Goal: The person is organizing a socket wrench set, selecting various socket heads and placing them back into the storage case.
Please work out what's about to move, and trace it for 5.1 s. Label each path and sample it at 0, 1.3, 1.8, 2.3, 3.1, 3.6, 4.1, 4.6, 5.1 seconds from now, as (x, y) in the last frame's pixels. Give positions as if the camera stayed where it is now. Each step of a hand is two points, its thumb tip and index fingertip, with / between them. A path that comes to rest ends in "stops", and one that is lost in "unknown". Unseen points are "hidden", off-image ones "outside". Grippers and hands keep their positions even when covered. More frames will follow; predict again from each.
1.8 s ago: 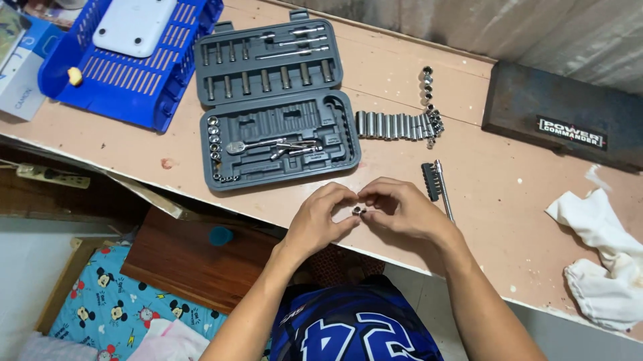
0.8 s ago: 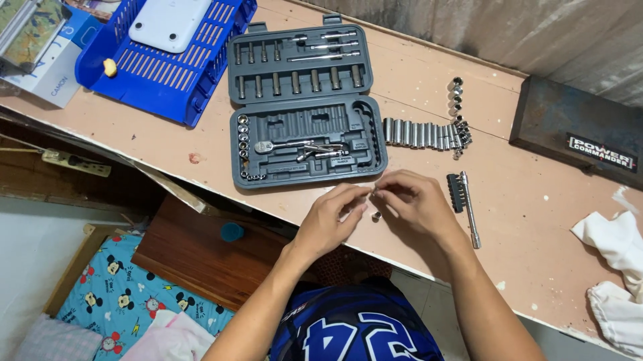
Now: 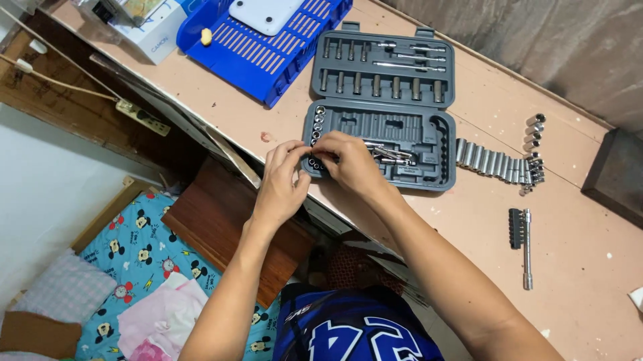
small chrome socket: (432, 235) (432, 235) (414, 205) (323, 150) (316, 153) stops
left hand: (303, 173)/(308, 149) (420, 231)/(430, 223) (411, 216)/(420, 198) (319, 158)/(327, 138) (307, 161)/(312, 137) (309, 149)/(306, 125) (322, 147)/(306, 121) (324, 145)/(310, 122) (320, 139)/(312, 124)
right hand: (317, 158)/(312, 149) (447, 242)/(436, 224) (425, 208)/(425, 195) (334, 151)/(331, 142) (331, 146)/(329, 133) (449, 169)/(460, 161) (446, 182)/(451, 177) (443, 187)/(450, 181) (445, 193)/(451, 184)

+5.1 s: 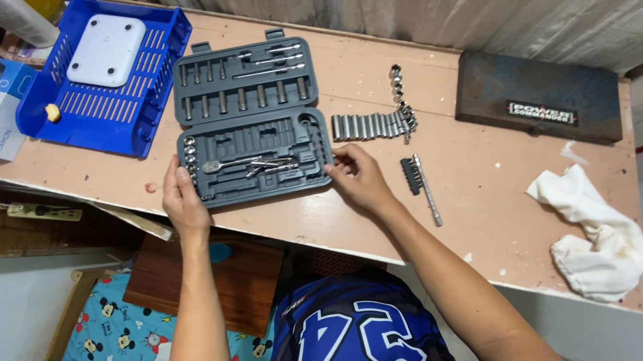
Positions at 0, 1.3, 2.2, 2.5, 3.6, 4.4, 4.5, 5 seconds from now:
left hand: (181, 169)/(176, 156) (347, 190)/(345, 170) (429, 201)/(418, 154) (429, 202)/(418, 157) (400, 195)/(396, 166) (398, 196)/(400, 182) (396, 196)/(398, 183) (398, 196)/(394, 175)
right hand: (326, 169)/(330, 158) (434, 175)/(435, 166) (441, 186)/(440, 169) (445, 185)/(442, 169) (427, 196)/(416, 179) (429, 197)/(425, 185) (428, 197)/(426, 181) (429, 201)/(429, 174)

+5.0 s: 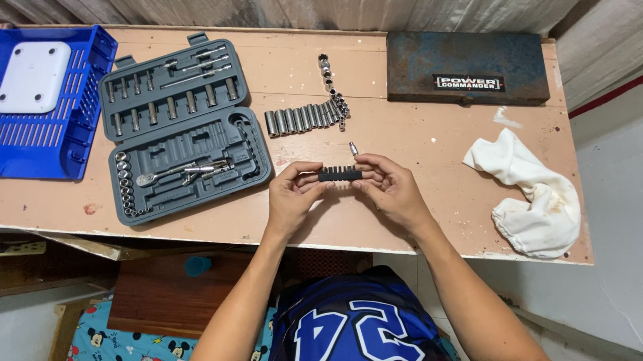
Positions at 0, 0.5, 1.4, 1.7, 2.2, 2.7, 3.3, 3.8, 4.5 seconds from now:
black screwdriver bit holder: (340, 174) (331, 178) (255, 176) (194, 178) (195, 178) (201, 176) (212, 172) stops
long chrome extension bar: (355, 151) (355, 151) (355, 151) (355, 151) (355, 151) (355, 151) (355, 151) (358, 176) (339, 167)
left hand: (327, 185)/(321, 164) (322, 188)/(318, 169) (242, 189)/(231, 171) (183, 191)/(170, 178) (176, 185)/(167, 170) (185, 184)/(183, 176) (198, 168)/(200, 162) (312, 165)/(312, 155) (313, 170)/(316, 153)
right hand: (356, 185)/(354, 159) (348, 187)/(348, 177) (280, 179)/(275, 165) (221, 177)/(213, 167) (222, 172)/(217, 165) (225, 170)/(220, 165) (269, 157)/(264, 151) (355, 168)/(360, 164) (343, 170)/(342, 170)

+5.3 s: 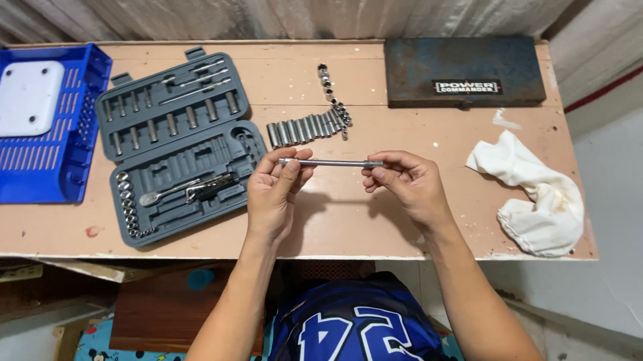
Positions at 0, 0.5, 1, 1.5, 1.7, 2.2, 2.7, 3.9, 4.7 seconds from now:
long chrome extension bar: (331, 162) (350, 160) (398, 168) (410, 159) (389, 161) hidden hidden (333, 172) (339, 170)
white cloth rag: (535, 193) (535, 193) (530, 193) (497, 188) (454, 173) (397, 183) (394, 189) (406, 188) (422, 186)
left hand: (295, 162)/(295, 151) (314, 160)/(317, 148) (371, 159)/(378, 158) (383, 155)/(385, 149) (362, 156)/(367, 151) (328, 171)/(335, 159) (325, 177)/(334, 178) (293, 165)/(295, 156) (294, 166)/(290, 158)
right hand: (377, 171)/(370, 158) (400, 162)/(389, 174) (474, 171)/(486, 159) (472, 158)/(476, 149) (430, 156)/(429, 147) (353, 180)/(345, 159) (340, 186)/(342, 178) (370, 186)/(361, 175) (382, 176)/(378, 165)

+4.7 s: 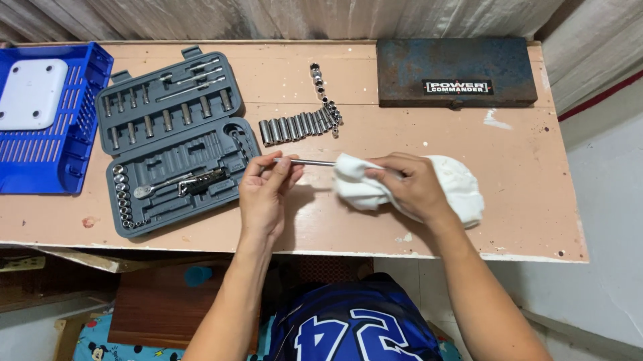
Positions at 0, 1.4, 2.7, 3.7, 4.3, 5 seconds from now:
long chrome extension bar: (318, 163) (195, 207) (188, 211) stops
white cloth rag: (410, 187) (441, 187) stops
left hand: (284, 162)/(281, 155) (178, 230)/(150, 216) (202, 212)/(186, 193) (248, 193)/(233, 168) (233, 203)/(217, 171) (256, 156)/(243, 132)
right hand: (370, 175)/(367, 164) (224, 199)/(223, 189) (254, 182)/(248, 170) (280, 176)/(280, 160) (278, 177)/(279, 154) (270, 157)/(258, 123)

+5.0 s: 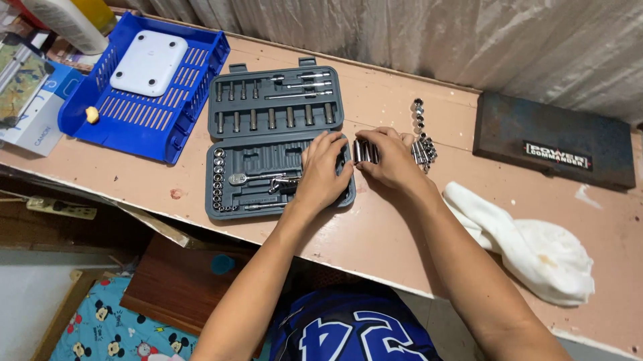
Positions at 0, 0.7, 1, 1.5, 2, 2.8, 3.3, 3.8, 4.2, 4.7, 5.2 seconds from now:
deep chrome socket: (357, 151) (350, 142) (337, 140) (278, 157) (225, 150) (231, 152) stops
deep chrome socket: (365, 151) (365, 151) (365, 151) (365, 151) (365, 151) (365, 151) (365, 151) (366, 150) (359, 145) (334, 146) (299, 140)
left hand: (351, 165)/(345, 139) (357, 154)/(361, 137) (342, 150)/(345, 136) (270, 154)/(272, 147) (223, 154)/(219, 147) (252, 149)/(249, 132) (350, 159)/(346, 127) (368, 161)/(370, 130) (365, 157)/(359, 121) (338, 156)/(331, 127) (293, 150)/(291, 132)
right hand: (360, 168)/(358, 134) (365, 163)/(370, 121) (343, 166)/(345, 133) (282, 173)/(271, 140) (231, 160)/(223, 140) (270, 151)/(266, 126) (360, 160)/(364, 130) (381, 162)/(384, 132) (367, 162)/(369, 131) (337, 162)/(333, 133) (298, 155)/(293, 131)

